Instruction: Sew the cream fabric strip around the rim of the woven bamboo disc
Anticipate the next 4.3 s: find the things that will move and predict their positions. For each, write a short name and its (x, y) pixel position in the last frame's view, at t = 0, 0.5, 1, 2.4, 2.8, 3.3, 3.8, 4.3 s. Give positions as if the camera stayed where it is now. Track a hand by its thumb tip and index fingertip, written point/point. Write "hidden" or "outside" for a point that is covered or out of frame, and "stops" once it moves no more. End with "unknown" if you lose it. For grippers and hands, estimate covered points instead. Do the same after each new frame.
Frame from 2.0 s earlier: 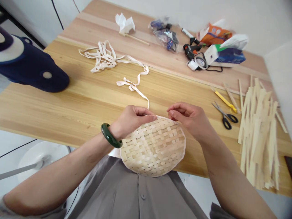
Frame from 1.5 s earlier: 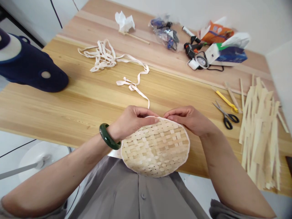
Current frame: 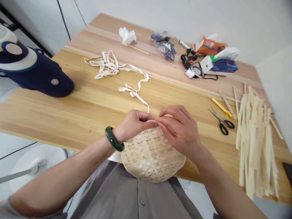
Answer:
woven bamboo disc: (153, 152) (147, 151) (150, 152) (148, 150) (146, 152) (146, 152) (148, 151) (157, 152)
sewing needle with thread: (158, 122) (176, 129) (197, 138) (157, 123) (155, 123) (160, 125) (156, 122) (160, 120)
left hand: (160, 124)/(159, 126) (151, 121)/(148, 125) (153, 123)/(150, 127) (153, 122)/(150, 126) (151, 123)/(150, 128) (152, 123)/(152, 127) (155, 122)/(154, 126) (161, 127)/(161, 129)

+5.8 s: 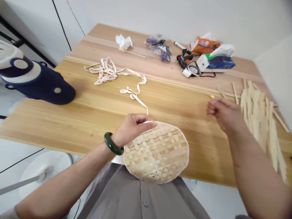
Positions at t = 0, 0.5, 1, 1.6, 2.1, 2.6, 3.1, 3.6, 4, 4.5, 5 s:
woven bamboo disc: (156, 153) (154, 148) (157, 149) (159, 151) (162, 152) (162, 152) (164, 154) (163, 153) (164, 153) (166, 155) (165, 156)
sewing needle with thread: (208, 116) (161, 117) (162, 121) (164, 123) (162, 123) (162, 122) (163, 122) (165, 123) stops
left hand: (159, 125)/(155, 128) (156, 117)/(154, 124) (160, 124)/(157, 125) (161, 125)/(159, 128) (160, 125)/(159, 127) (161, 125)/(159, 127) (163, 126)/(162, 127) (164, 126)/(162, 128) stops
right hand: (200, 100)/(199, 105) (163, 118)/(161, 121) (166, 122)/(162, 124) (167, 125)/(163, 126) (161, 132)/(157, 128) unknown

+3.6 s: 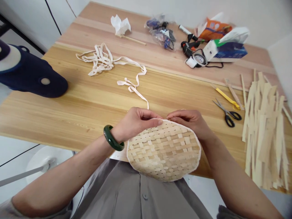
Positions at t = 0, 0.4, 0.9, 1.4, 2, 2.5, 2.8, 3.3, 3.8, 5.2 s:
woven bamboo disc: (164, 150) (164, 150) (166, 153) (166, 154) (160, 152) (152, 149) (154, 148) (152, 145) (152, 145) (162, 152)
sewing needle with thread: (166, 118) (166, 118) (166, 120) (164, 120) (166, 120) (163, 119) (162, 118) (160, 117) (159, 117) (161, 118)
left hand: (165, 122)/(163, 124) (165, 122)/(164, 124) (165, 124)/(164, 126) (165, 124)/(163, 125) (163, 122)/(162, 125) (153, 118)/(152, 122) (155, 118)/(154, 120) (157, 117)/(154, 120) (156, 117)/(153, 121) (164, 125)/(163, 127)
right hand: (170, 119)/(166, 121) (169, 121)/(165, 124) (164, 131)/(164, 126) (166, 121)/(165, 124) (174, 121)/(170, 122) unknown

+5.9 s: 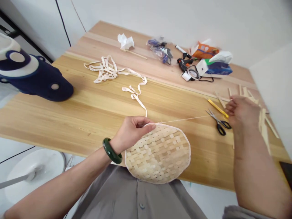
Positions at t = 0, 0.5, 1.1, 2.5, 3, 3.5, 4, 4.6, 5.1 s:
woven bamboo disc: (158, 153) (160, 152) (162, 152) (162, 153) (165, 154) (167, 156) (166, 152) stops
cream fabric strip: (135, 96) (136, 96) (138, 96) (138, 97) stops
sewing needle with thread: (219, 114) (201, 120) (173, 131) (172, 132) (173, 134) stops
left hand: (158, 126)/(155, 129) (161, 125)/(158, 128) (159, 124)/(160, 123) (151, 127)/(156, 127) (158, 126)/(158, 129) (163, 126)/(164, 127) (166, 128)/(162, 129) (161, 123)/(161, 122) (162, 120)/(161, 120)

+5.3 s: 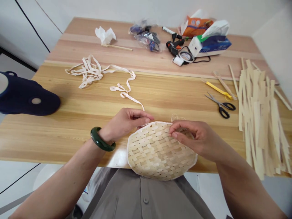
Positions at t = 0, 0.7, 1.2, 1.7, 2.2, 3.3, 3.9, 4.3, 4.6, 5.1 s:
sewing needle with thread: (170, 130) (169, 129) (169, 128) (169, 128) (170, 129) (169, 128) (167, 127) (167, 118) (162, 122) (164, 124)
left hand: (153, 120)/(154, 119) (152, 123)/(157, 125) (159, 121)/(154, 126) (156, 121)/(156, 125) (153, 125)/(154, 124) (160, 122)/(158, 125) (161, 122)/(157, 125) (162, 124)/(159, 127) (163, 126)/(160, 128) (164, 128)/(162, 129)
right hand: (171, 133)/(170, 137) (171, 132)/(170, 136) (169, 132)/(169, 136) (170, 132)/(170, 136) (170, 132)/(171, 136) (169, 132)/(170, 136) (169, 129)/(169, 133) (168, 117)/(168, 118) (165, 123)/(163, 126) (167, 126)/(164, 129)

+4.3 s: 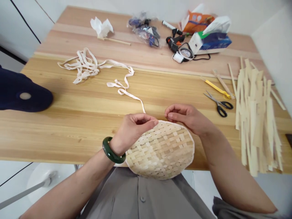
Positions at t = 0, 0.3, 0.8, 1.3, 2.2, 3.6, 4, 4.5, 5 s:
woven bamboo disc: (160, 150) (161, 151) (163, 153) (163, 154) (165, 153) (152, 151) (148, 149) (149, 150) (147, 154)
sewing needle with thread: (166, 116) (161, 121) (163, 122) (161, 122) (161, 119) (187, 116) (152, 120) (152, 122) (148, 124)
left hand: (161, 122)/(157, 125) (162, 124)/(159, 126) (163, 126)/(160, 127) (163, 126)/(160, 126) (163, 124)/(160, 126) (149, 120)/(147, 125) (150, 120)/(147, 123) (149, 122)/(147, 124) (148, 123)/(146, 127)
right hand: (167, 115)/(167, 116) (164, 121)/(161, 124) (165, 125)/(163, 127) (164, 123)/(162, 126) (164, 119)/(159, 117) (181, 124)/(174, 120) (161, 126)/(151, 123) (162, 128)/(157, 133) (158, 129)/(155, 134)

